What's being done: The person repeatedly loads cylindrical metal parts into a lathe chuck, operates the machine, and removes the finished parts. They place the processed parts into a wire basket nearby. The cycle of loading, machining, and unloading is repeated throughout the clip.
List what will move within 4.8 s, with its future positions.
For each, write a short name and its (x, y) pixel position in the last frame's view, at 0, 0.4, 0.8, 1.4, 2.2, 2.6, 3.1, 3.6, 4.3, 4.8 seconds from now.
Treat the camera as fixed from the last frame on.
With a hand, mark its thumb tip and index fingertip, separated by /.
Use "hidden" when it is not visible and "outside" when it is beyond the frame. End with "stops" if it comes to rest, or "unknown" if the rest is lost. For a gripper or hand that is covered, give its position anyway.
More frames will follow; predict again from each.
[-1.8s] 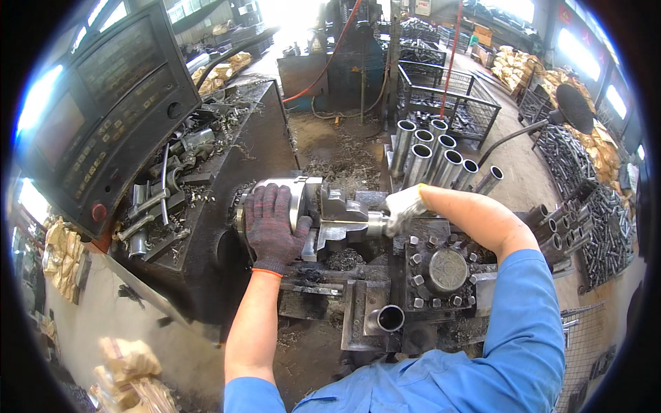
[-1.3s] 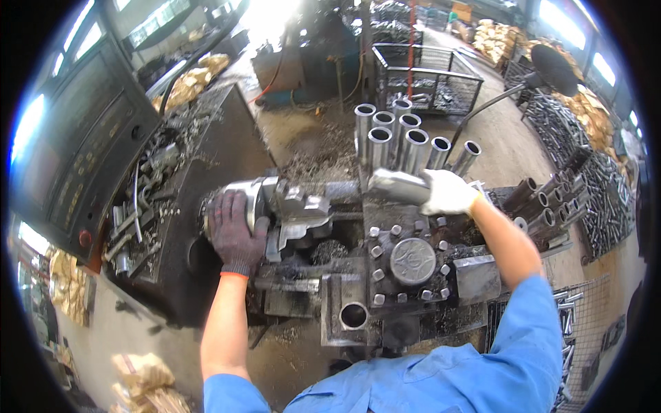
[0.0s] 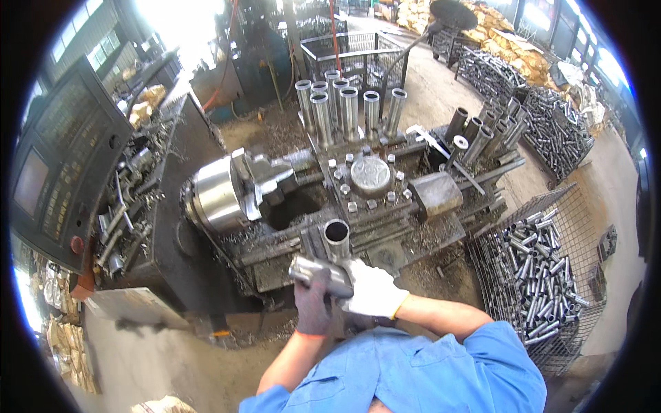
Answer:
flared steel tube: (322, 277) (345, 282) (389, 243) (391, 247) (391, 247) (391, 247) (391, 247) (391, 247) (391, 247) (341, 356)
flared steel tube: (337, 241) (337, 241) (336, 239) (276, 275) (315, 144) (306, 174) (290, 171) (299, 171) stops
steel half sleeve: (327, 284) (321, 301) (321, 257) (276, 287) (319, 153) (309, 182) hidden hidden hidden hidden
steel half sleeve: (333, 269) (316, 269) (317, 266) (318, 263) (314, 143) (306, 172) hidden hidden hidden hidden
left hand: (323, 275)/(312, 261) (296, 285)/(311, 279) (346, 259)/(314, 235) (246, 260)/(274, 252) (273, 276)/(273, 270) (239, 350)/(245, 346) (213, 350)/(222, 353) (160, 315)/(143, 312) (316, 321)/(306, 317) (358, 402)/(346, 401)
right hand: (342, 304)/(346, 267) (354, 317)/(348, 300) (378, 263)/(381, 239) (328, 278)/(331, 266) (338, 140)/(325, 127) (326, 185)/(318, 169) (305, 185)/(292, 170) (421, 163)/(420, 150) (421, 242)/(420, 228) (347, 353)/(344, 341)

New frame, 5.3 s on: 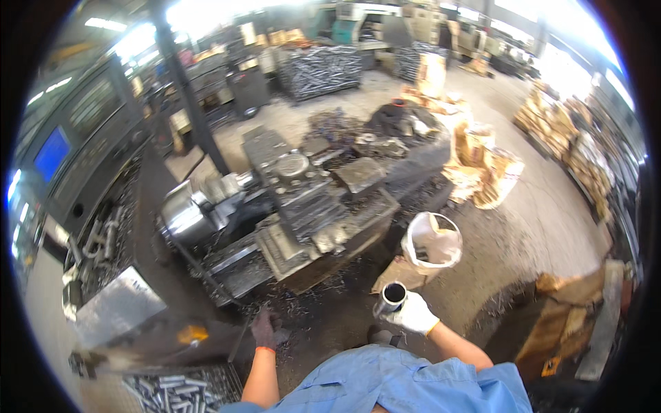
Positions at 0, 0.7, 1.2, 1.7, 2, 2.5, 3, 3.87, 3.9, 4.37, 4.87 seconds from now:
flared steel tube: (389, 300) (329, 218) (329, 218) (329, 218) (329, 218) (329, 218) (329, 218) (326, 223) (322, 226) (249, 277) (227, 170)
flared steel tube: (243, 181) (243, 181) (243, 181) (239, 187) (247, 184) (252, 170) (282, 256) hidden hidden hidden hidden
steel half sleeve: hidden hidden hidden hidden hidden (267, 177) (287, 270) (292, 280) (291, 281) (250, 290) (240, 174)
steel half sleeve: hidden hidden hidden hidden hidden (265, 165) (295, 253) (286, 243) (286, 243) (271, 248) (237, 163)
left hand: (263, 309)/(272, 312) (194, 359)/(205, 362) (202, 221)/(176, 201) (195, 202)/(174, 187) (199, 202)/(177, 190) (239, 201)/(211, 180) (275, 257)/(279, 252) (271, 265)/(287, 264) (274, 265)/(288, 265) (234, 264)/(251, 261) (226, 255)/(230, 250)
right hand: (380, 314)/(383, 301) (337, 182)/(330, 183) (265, 169)/(265, 171) (258, 197)/(255, 195) (266, 196)/(269, 186) (275, 197)/(283, 168) (303, 289)/(313, 273) (327, 246)/(327, 232) (322, 249)/(322, 238) (272, 250)/(274, 238) (259, 173)/(242, 155)

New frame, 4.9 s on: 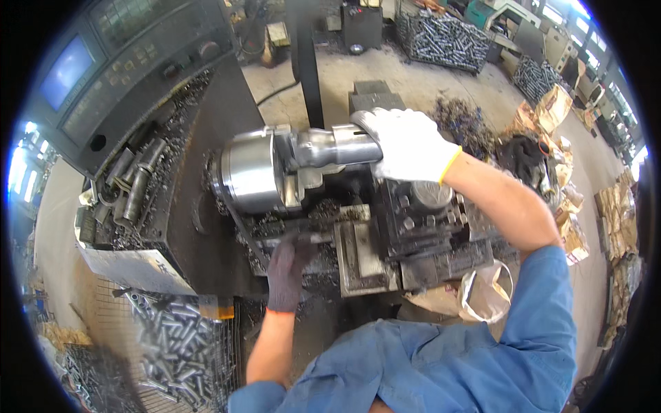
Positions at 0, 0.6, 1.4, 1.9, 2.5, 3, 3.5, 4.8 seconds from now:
flared steel tube: (339, 147) (351, 161) (348, 160) (348, 160) (348, 160) hidden hidden hidden
steel half sleeve: (353, 137) (354, 156) hidden hidden hidden hidden hidden hidden
left hand: (293, 248)/(297, 234) (221, 336)/(231, 331) (214, 325)/(208, 322) (194, 110)/(162, 86) (280, 236)/(255, 216) outside outside outside
right hand: (380, 168)/(366, 130) (367, 177)/(361, 158) (380, 152)/(371, 128) (398, 289)/(386, 275) (391, 282)/(376, 280) (307, 380)/(307, 378) outside unknown

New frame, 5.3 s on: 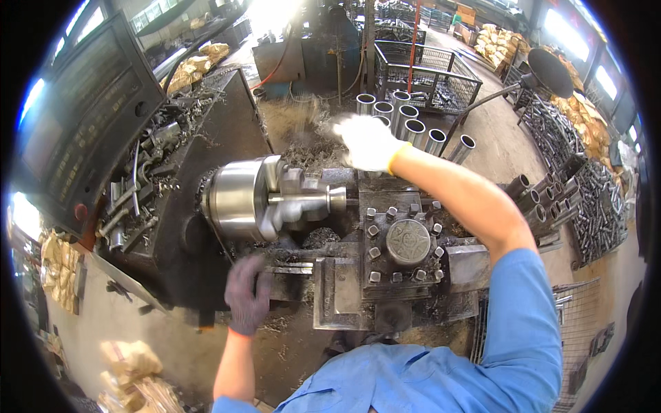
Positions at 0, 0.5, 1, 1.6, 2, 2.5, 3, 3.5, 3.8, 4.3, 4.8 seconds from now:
flared steel tube: (333, 199) (332, 198) (367, 186) (331, 317) (346, 315) (400, 318) stops
flared steel tube: (412, 134) (412, 134) (412, 134) (412, 134) (412, 134) (412, 134) (407, 149) (276, 287) (283, 301) (292, 274) (343, 193)
steel half sleeve: hidden hidden (371, 193) (324, 306) (322, 323) (310, 313) (304, 313) (268, 288) (275, 308) (298, 289) (349, 200)
steel half sleeve: hidden hidden (370, 183) (338, 298) (340, 305) (340, 305) (340, 305) (338, 296) (337, 291) (309, 278) (347, 188)
left hand: (266, 277)/(261, 263) (263, 181)/(246, 160) (253, 196)/(238, 170) (321, 288)/(318, 268) (313, 298)/(321, 294) (285, 285)/(316, 287) (270, 295)/(299, 270) (277, 270)/(276, 250) (255, 273)/(286, 277) (267, 249)/(273, 226) (268, 206)/(263, 159)
right hand: (351, 143)/(347, 127) (348, 213)/(339, 186) (388, 204)/(388, 178) (327, 329)/(334, 317) (343, 347)/(352, 337) (393, 323)/(402, 307) (403, 141)/(411, 133) (310, 305)/(311, 272) (338, 308)/(346, 293) (308, 317)/(317, 269) (373, 202)/(369, 184)

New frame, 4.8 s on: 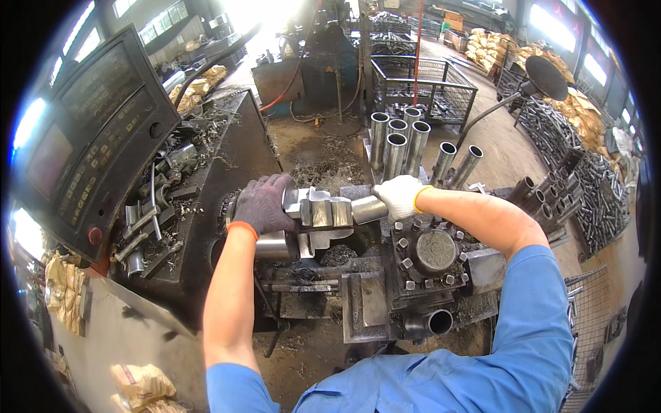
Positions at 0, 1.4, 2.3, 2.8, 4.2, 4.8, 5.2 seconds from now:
flared steel tube: (428, 324) (428, 324) (420, 335) outside hidden hidden hidden
left hand: (293, 227)/(285, 180) (151, 279)/(128, 265) (352, 403)/(346, 399) outside unknown
right hand: (393, 217)/(387, 199) (486, 260)/(486, 245) (410, 335)/(410, 324) outside unknown

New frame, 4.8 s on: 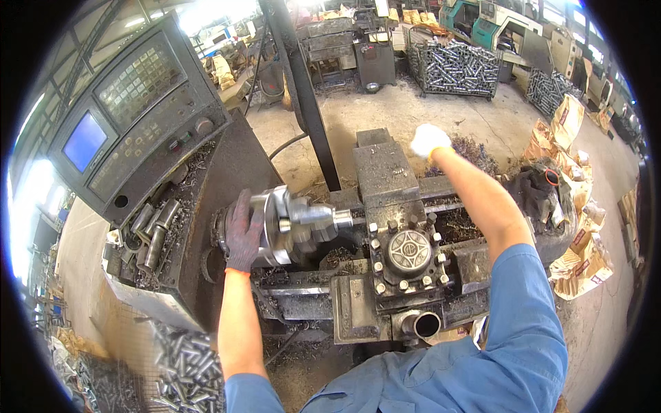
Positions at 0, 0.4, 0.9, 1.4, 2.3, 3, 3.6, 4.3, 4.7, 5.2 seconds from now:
flared steel tube: (338, 219) (347, 220) (360, 195) (340, 322) hidden hidden hidden hidden hidden hidden
flared steel tube: (419, 325) (419, 325) (419, 325) (419, 325) (419, 324) (302, 304) (352, 213) (339, 220) (328, 224) (328, 224)
steel half sleeve: hidden hidden (369, 198) (344, 330) (339, 348) (301, 306) (359, 218) hidden hidden hidden
steel half sleeve: hidden hidden (369, 185) (352, 323) (361, 317) (322, 293) (358, 208) hidden hidden hidden
left hand: (258, 213)/(247, 195) (278, 193)/(270, 182) (293, 252)/(265, 234) (341, 313)/(346, 304) (318, 321)/(349, 327) (277, 280)/(300, 268) (264, 342)/(271, 334) (227, 356)/(231, 351) (200, 268)/(176, 252) (229, 246)/(209, 227)
right hand: (411, 148)/(417, 148) (361, 235)/(362, 221) (395, 201)/(390, 180) (353, 345)/(358, 343) (423, 332)/(431, 308) (315, 313)/(329, 285) (374, 224)/(364, 202) (352, 222)/(342, 191) (380, 286)/(381, 253) (367, 348)/(351, 331)

